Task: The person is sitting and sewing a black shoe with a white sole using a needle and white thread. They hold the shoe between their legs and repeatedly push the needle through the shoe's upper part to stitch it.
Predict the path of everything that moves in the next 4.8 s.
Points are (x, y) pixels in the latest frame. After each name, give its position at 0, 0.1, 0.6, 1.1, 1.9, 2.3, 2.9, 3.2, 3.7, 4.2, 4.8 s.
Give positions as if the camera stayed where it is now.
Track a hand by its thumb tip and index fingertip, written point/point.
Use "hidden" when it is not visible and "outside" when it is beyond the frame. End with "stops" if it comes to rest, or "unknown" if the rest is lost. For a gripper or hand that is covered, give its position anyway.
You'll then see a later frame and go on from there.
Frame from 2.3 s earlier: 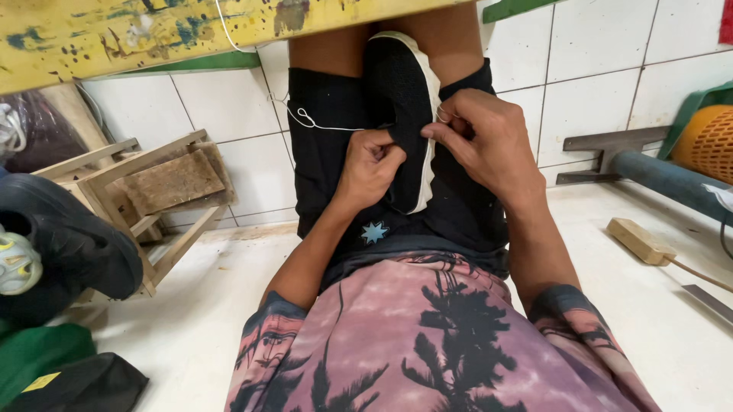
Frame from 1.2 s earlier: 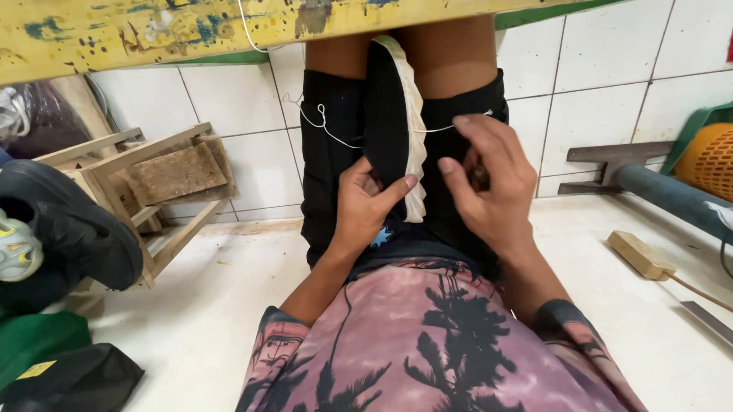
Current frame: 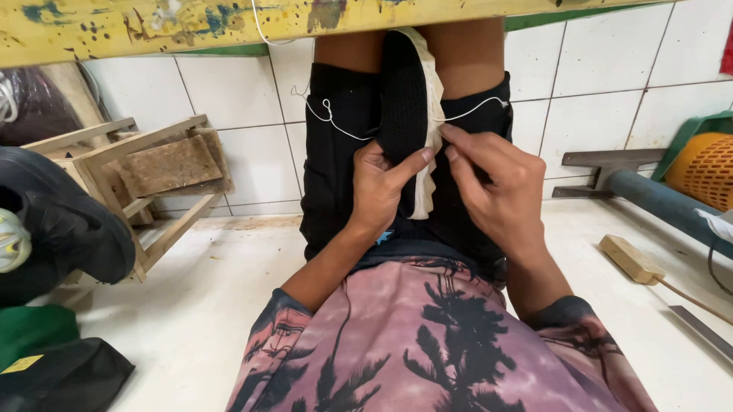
white thread: (347, 133) (347, 133) (347, 133) (347, 133) (347, 133) (347, 133) (347, 133) (343, 147) (329, 166) (337, 162) (338, 143)
sewing awl needle: (449, 136) (449, 135) (446, 133) (449, 129) (456, 118) stops
left hand: (436, 155)/(423, 140) (435, 155)/(422, 140) (431, 155)/(419, 141) (432, 155)/(420, 144) (439, 138)/(421, 161) (438, 139)/(426, 152) (437, 141)/(428, 134) (412, 167)/(416, 154) (285, 176)/(310, 198) (375, 172)/(375, 171) (404, 162)/(381, 187)
right hand: (450, 145)/(437, 127) (447, 141)/(436, 126) (451, 136)/(437, 129) (455, 134)/(440, 126) (467, 124)/(451, 119) (462, 126)/(451, 120) (453, 129)/(459, 122) (461, 134)/(461, 130) (461, 129)/(457, 127) stops

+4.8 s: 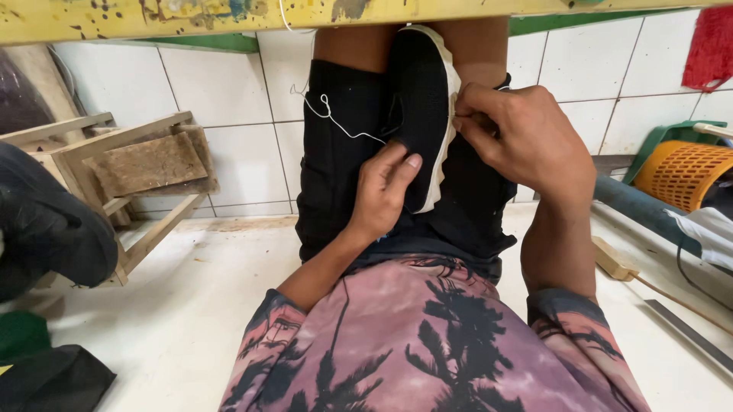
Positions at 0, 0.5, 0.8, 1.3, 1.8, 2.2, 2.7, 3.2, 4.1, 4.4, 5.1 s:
white thread: (350, 135) (354, 134) (355, 135) (356, 131) (363, 133) (362, 135) (360, 135) (352, 134) (355, 145) (363, 133) (366, 118)
sewing awl needle: (470, 118) (472, 116) (473, 115) (475, 113) (482, 138) (488, 159) (487, 122) hidden hidden hidden hidden
left hand: (415, 156)/(391, 180) (434, 161)/(430, 147) (426, 156)/(427, 131) (428, 142)/(428, 125) (454, 147)/(437, 124) (458, 132)/(435, 134) (448, 137)/(429, 140) (407, 149)/(405, 152) (327, 166)/(334, 183) (408, 159)/(424, 140) (416, 148)/(428, 145)
right hand: (466, 124)/(463, 118) (466, 120)/(473, 118) (463, 119)/(472, 121) (481, 111)/(493, 123) (503, 132)/(492, 141) (495, 133)/(481, 146) (495, 145)/(494, 131) (559, 105)/(546, 129) (448, 149)/(460, 158) (469, 134)/(465, 111) (445, 146)/(461, 167)

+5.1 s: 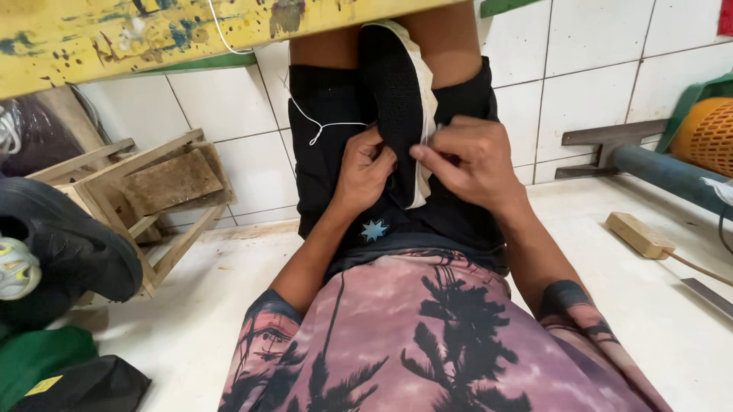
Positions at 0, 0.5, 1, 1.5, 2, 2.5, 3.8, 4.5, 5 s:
white thread: (338, 124) (338, 125) (338, 122) (336, 123) (332, 150) (306, 144) (312, 147) stops
left hand: (397, 147)/(408, 142) (398, 145)/(408, 143) (400, 139)/(412, 135) (393, 147)/(407, 143) (311, 168)/(334, 179) (409, 201)/(392, 174) (406, 143)/(405, 127) (397, 148)/(401, 127) (396, 143)/(403, 125)
right hand: (412, 145)/(433, 164) (418, 122)/(437, 122) (413, 122)/(449, 139) (412, 120)/(445, 133) (415, 131)/(440, 130) (415, 133)/(443, 129) (505, 111)/(517, 92) (443, 131)/(434, 121) (441, 127)/(430, 121)

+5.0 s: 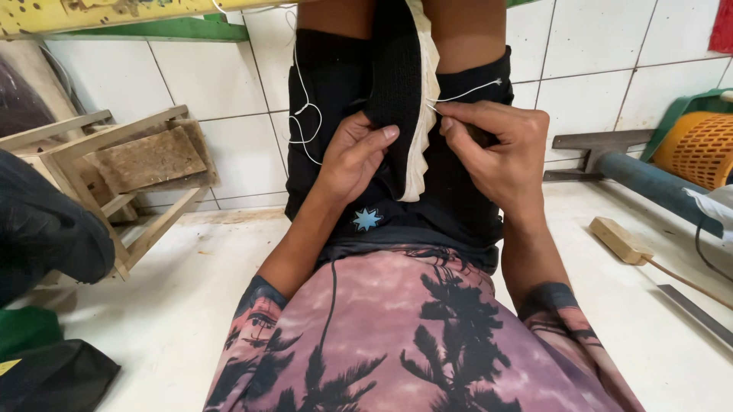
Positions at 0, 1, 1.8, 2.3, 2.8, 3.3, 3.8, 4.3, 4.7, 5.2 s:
white thread: (306, 126) (306, 126) (306, 126) (299, 123) (289, 135) (297, 138) (316, 126) (318, 129) (319, 138) (318, 136)
sewing awl needle: (441, 111) (446, 108) (444, 110) (453, 107) (454, 111) (459, 111) (460, 105) hidden hidden hidden
left hand: (394, 130)/(403, 111) (405, 135)/(411, 112) (412, 135)/(414, 117) (382, 129)/(396, 115) (336, 151)/(346, 152) (393, 129)/(401, 120) (411, 121)/(423, 108) (407, 121)/(422, 106) (405, 123)/(419, 102) (406, 121)/(414, 101)
right hand: (445, 114)/(434, 107) (449, 109)/(436, 104) (427, 108)/(434, 104) (437, 108)/(444, 105) (445, 116)/(442, 107) (447, 116)/(439, 114) (453, 106)/(453, 113) (449, 103)/(450, 110) (457, 102)/(453, 108) (466, 98)/(455, 102)

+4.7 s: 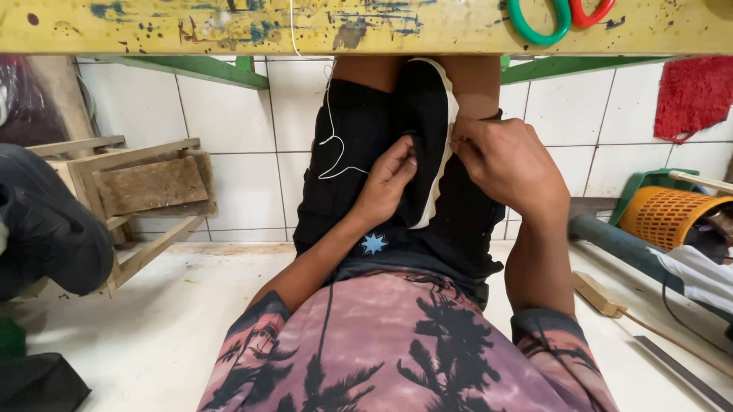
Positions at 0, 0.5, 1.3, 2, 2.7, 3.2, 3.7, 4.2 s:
white thread: (338, 167) (339, 164) (345, 156) (340, 148) (339, 140) (359, 186) (383, 184) (348, 164)
sewing awl needle: hidden hidden (490, 181) (479, 143) hidden hidden hidden hidden
left hand: (414, 160)/(428, 143) (413, 160)/(422, 144) (404, 158)/(405, 172) (394, 157)/(398, 171) (388, 161)/(389, 178) (331, 197)/(346, 202) (352, 171)/(343, 180) (424, 166)/(435, 154)
right hand: (463, 141)/(459, 146) (469, 139)/(461, 142) (501, 148)/(493, 154) (473, 180)/(479, 168) (506, 145)/(511, 132) (430, 157)/(453, 165) (436, 164)/(452, 181) (460, 149)/(464, 128)

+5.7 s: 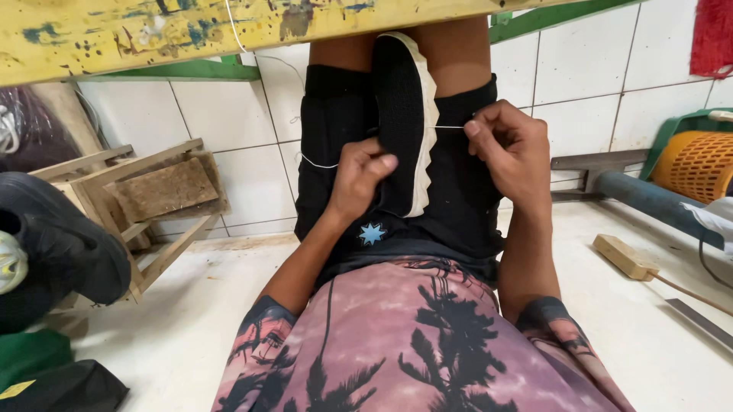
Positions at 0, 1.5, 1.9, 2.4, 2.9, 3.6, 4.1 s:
black shoe with white sole: (404, 121) (383, 121) (386, 122) (388, 122) (397, 121) stops
white thread: (321, 165) (305, 164) stops
sewing awl needle: hidden (412, 141) (412, 141) (414, 139) (418, 136) (429, 133) (440, 130)
left hand: (398, 155)/(396, 166) (403, 155)/(392, 138) (405, 154)/(393, 138) (407, 153)/(397, 139) (409, 153)/(401, 141) (407, 148)/(404, 146) (387, 151)/(374, 168)
right hand: (468, 120)/(471, 132) (413, 147)/(402, 138) (415, 146)/(403, 139) (419, 143)/(404, 136) (426, 138)/(410, 136) (424, 134)/(424, 134) (433, 132)/(436, 134)

